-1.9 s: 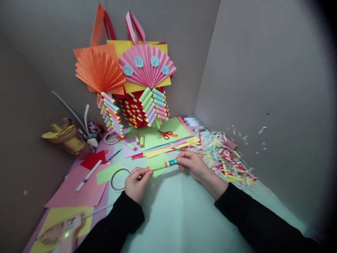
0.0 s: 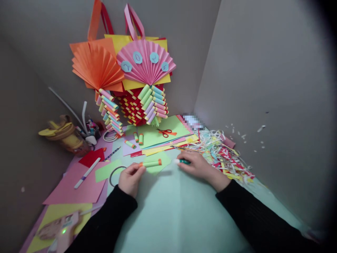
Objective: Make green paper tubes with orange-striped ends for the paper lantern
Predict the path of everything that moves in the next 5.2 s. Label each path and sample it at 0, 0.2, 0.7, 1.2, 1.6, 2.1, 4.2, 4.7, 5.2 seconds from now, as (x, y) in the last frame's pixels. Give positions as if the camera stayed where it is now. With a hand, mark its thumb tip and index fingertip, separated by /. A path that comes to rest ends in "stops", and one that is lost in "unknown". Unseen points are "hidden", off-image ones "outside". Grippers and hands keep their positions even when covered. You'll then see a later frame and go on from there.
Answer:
green paper tube with orange ends: (151, 164) (155, 168) (162, 170) (163, 170) (162, 171) (165, 171) (144, 138) stops
green and white marker pen: (184, 162) (178, 172) hidden hidden hidden hidden (176, 166) (174, 166) (182, 154)
small green paper rectangle: (156, 157) (156, 157) (156, 157) (156, 157) (156, 157) (156, 157) (156, 157) (156, 157) (156, 165)
left hand: (143, 166)/(141, 169) (149, 171)/(148, 172) (156, 177)/(156, 176) (154, 173)/(154, 178) (151, 177)/(152, 175) (156, 178)/(155, 176) (153, 174)/(154, 173) (152, 180)/(153, 174) (152, 176)/(148, 165)
right hand: (179, 166)/(177, 165) (175, 174)/(173, 172) (170, 169)/(173, 172) (172, 168)/(173, 173) (171, 171)/(170, 171) (171, 172)/(172, 172) unknown

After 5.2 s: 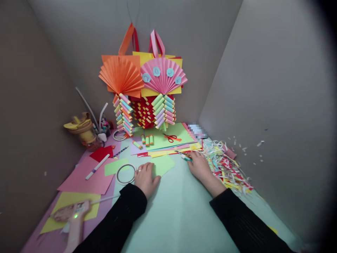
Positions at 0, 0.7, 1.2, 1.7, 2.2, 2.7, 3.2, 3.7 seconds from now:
small green paper rectangle: (161, 166) (164, 172) (149, 148) (151, 155) (155, 151) (137, 146) (139, 145) (146, 149)
small green paper rectangle: hidden (166, 163) (164, 167) (166, 162) (166, 162) (169, 160) (167, 159) (165, 143)
left hand: (157, 176)/(154, 165) (162, 175)/(164, 171) (150, 168)/(147, 156) (156, 174)/(155, 158) (153, 177)/(157, 158) (149, 169)/(140, 154) (149, 169)/(140, 154) (149, 171)/(146, 157)
right hand: (190, 160)/(187, 155) (172, 169)/(172, 159) (179, 173)/(173, 177) (179, 166)/(175, 159) (171, 159)/(172, 161) (178, 160)/(185, 164) (177, 160)/(181, 163) (172, 142)/(174, 139)

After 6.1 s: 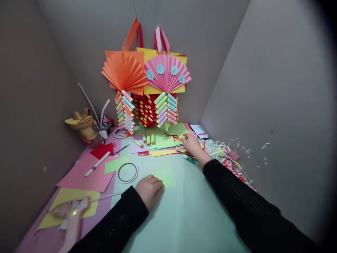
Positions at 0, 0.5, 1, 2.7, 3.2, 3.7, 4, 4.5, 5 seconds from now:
orange paper strips: (179, 143) (184, 139) (190, 134) (154, 173) (153, 172) (151, 171) (152, 171) (153, 172) (150, 174)
orange paper strips: hidden hidden hidden (176, 140) (179, 141) (177, 137) (174, 140) (159, 166) (166, 161)
right hand: (184, 140)/(182, 138) (175, 141)/(179, 142) (191, 136)/(193, 136) (180, 143)/(182, 142) (184, 141)/(186, 142) (181, 139)/(184, 140) (181, 146)/(178, 144) (162, 174)/(164, 176) (167, 168)/(170, 171)

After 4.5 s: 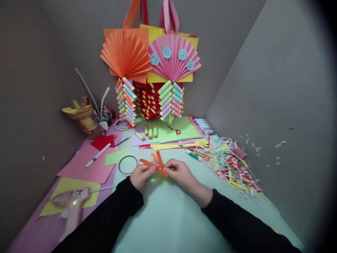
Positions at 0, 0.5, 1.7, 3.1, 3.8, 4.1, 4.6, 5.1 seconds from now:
small green paper rectangle: (160, 179) (160, 179) (160, 179) (160, 179) (161, 179) (166, 182) (181, 151) (163, 181)
orange paper strips: (154, 166) (151, 168) (150, 165) (158, 176) (159, 173) (159, 172) (161, 162) (160, 160)
orange paper strips: (160, 160) (168, 155) (158, 168) (181, 128) stops
left hand: (156, 166)/(158, 168) (155, 166)/(157, 169) (157, 166)/(155, 178) (152, 166)/(151, 160) (151, 173)/(152, 169) (152, 172)/(149, 173) (150, 162)/(149, 163) (147, 168)/(156, 163)
right hand: (163, 168)/(165, 170) (170, 163)/(172, 166) (161, 175)/(165, 177) (183, 127)/(184, 126) (167, 176)/(165, 165) (170, 174)/(169, 171) (190, 152)/(187, 148) (169, 188)/(169, 193)

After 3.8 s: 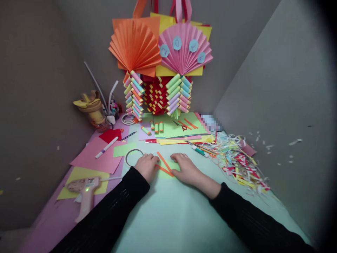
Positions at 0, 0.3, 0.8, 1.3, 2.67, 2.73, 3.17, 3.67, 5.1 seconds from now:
small green paper rectangle: (167, 171) (172, 174) (189, 145) (169, 173) (170, 177) (165, 176) stops
orange paper strips: (165, 167) (165, 165) (166, 155) (166, 154) stops
pink hot glue gun: (85, 186) (85, 186) (85, 186) (85, 186) (85, 186) (85, 186) hidden hidden (186, 183)
left hand: (158, 165)/(158, 162) (158, 165)/(156, 166) (156, 155)/(156, 156) (154, 161)/(162, 157) (163, 188)/(163, 188) (164, 190)/(165, 187) unknown
right hand: (173, 170)/(171, 159) (176, 168)/(175, 165) (197, 146)/(194, 143) (175, 180)/(175, 185) (175, 174)/(169, 169) (175, 181)/(168, 178) (178, 184)/(173, 184) (181, 178)/(179, 180) (177, 191)/(168, 201)

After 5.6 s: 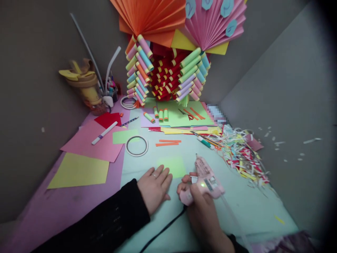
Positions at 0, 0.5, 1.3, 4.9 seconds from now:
pink hot glue gun: (206, 181) (207, 185) (168, 174) (183, 172)
left hand: (171, 199)/(173, 177) (172, 209)/(172, 182) (160, 190)/(163, 180) (155, 190)/(155, 190)
right hand: (191, 183)/(186, 177) (191, 182)/(192, 177) (162, 184)/(156, 171) (177, 179)/(176, 180)

